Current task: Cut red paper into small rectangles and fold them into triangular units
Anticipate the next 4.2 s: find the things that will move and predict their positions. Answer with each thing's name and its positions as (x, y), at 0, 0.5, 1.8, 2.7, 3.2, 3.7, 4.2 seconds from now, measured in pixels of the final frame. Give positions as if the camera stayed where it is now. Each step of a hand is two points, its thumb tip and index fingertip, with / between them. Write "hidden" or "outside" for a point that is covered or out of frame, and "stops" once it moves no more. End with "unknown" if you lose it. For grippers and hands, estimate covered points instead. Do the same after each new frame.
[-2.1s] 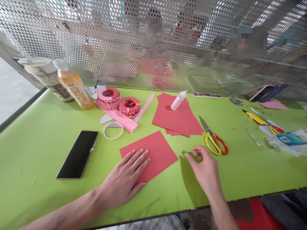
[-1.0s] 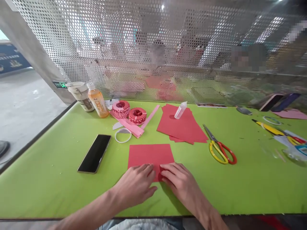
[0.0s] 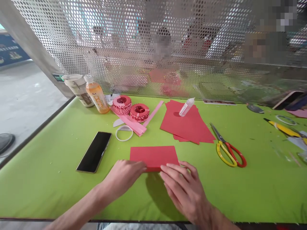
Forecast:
red paper sheet: (154, 159) (154, 155) stops
right hand: (168, 177)/(155, 170) (155, 177)/(148, 159) (153, 176)/(151, 152) (155, 174)/(151, 154) (155, 172)/(151, 154) (150, 179)/(144, 162) (186, 170)/(182, 165)

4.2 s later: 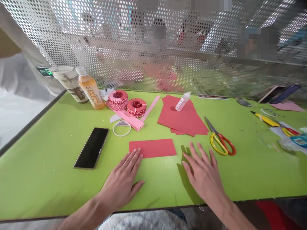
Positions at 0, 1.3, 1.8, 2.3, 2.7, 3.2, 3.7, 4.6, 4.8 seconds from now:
left hand: (144, 181)/(145, 155) (145, 180)/(144, 158) (162, 175)/(164, 161) (145, 173)/(146, 163) (128, 172)/(130, 165) (154, 161)/(153, 153) (152, 162)/(151, 153) unknown

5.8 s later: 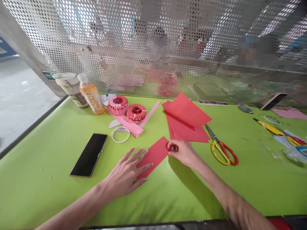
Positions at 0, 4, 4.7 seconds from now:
red paper sheet: (153, 158) (149, 167) (149, 167)
left hand: (146, 180)/(156, 163) (147, 153)/(149, 146) (148, 158)/(149, 144)
right hand: (166, 152)/(167, 151) (157, 139)/(158, 142) (155, 148)/(156, 149)

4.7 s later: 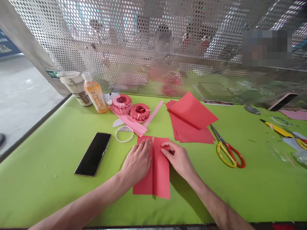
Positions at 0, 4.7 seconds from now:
red paper sheet: (153, 167) (148, 176)
left hand: (152, 158)/(153, 144) (141, 160)/(146, 148)

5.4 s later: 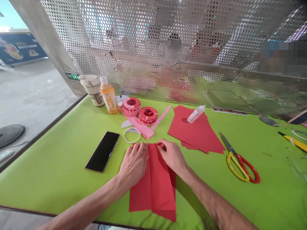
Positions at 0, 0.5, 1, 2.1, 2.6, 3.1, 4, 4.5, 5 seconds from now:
red paper sheet: (153, 180) (153, 181) (153, 181) (156, 180) (159, 182) (165, 187) (167, 177) (168, 171) (166, 162)
left hand: (148, 157)/(149, 146) (148, 157)/(149, 146) (147, 158)/(149, 146) (148, 161)/(149, 148) (148, 184)/(153, 164) (149, 197)/(152, 168) (177, 214)/(177, 191) (176, 194)/(176, 182) (150, 183)/(148, 153)
right hand: (158, 146)/(154, 147) (158, 149)/(156, 150) (158, 158)/(156, 156) (163, 178)/(160, 175) (161, 188)/(158, 176) (173, 195)/(173, 179) (172, 160)/(167, 147) (172, 165)/(166, 149) (180, 151)/(181, 152)

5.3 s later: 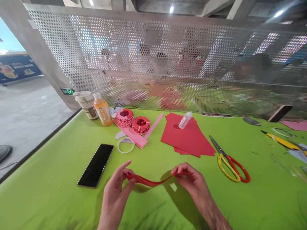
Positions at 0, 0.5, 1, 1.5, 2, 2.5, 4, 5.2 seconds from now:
red paper sheet: (153, 183) (155, 179) (154, 184) (152, 183) (152, 176) (153, 183) (154, 184) (153, 188)
left hand: (136, 179)/(130, 163) (138, 186)/(136, 171) (134, 189)/(135, 175) (136, 185)/(135, 191) (151, 189)/(155, 189) (139, 188)/(143, 186) (144, 188)/(148, 190) (143, 184)/(140, 196)
right hand: (172, 174)/(177, 178) (168, 184)/(170, 179) (170, 184)/(174, 184) (169, 182)/(174, 186) (148, 191)/(146, 182) (169, 177)/(175, 173) (154, 187)/(158, 177) (154, 181)/(157, 190)

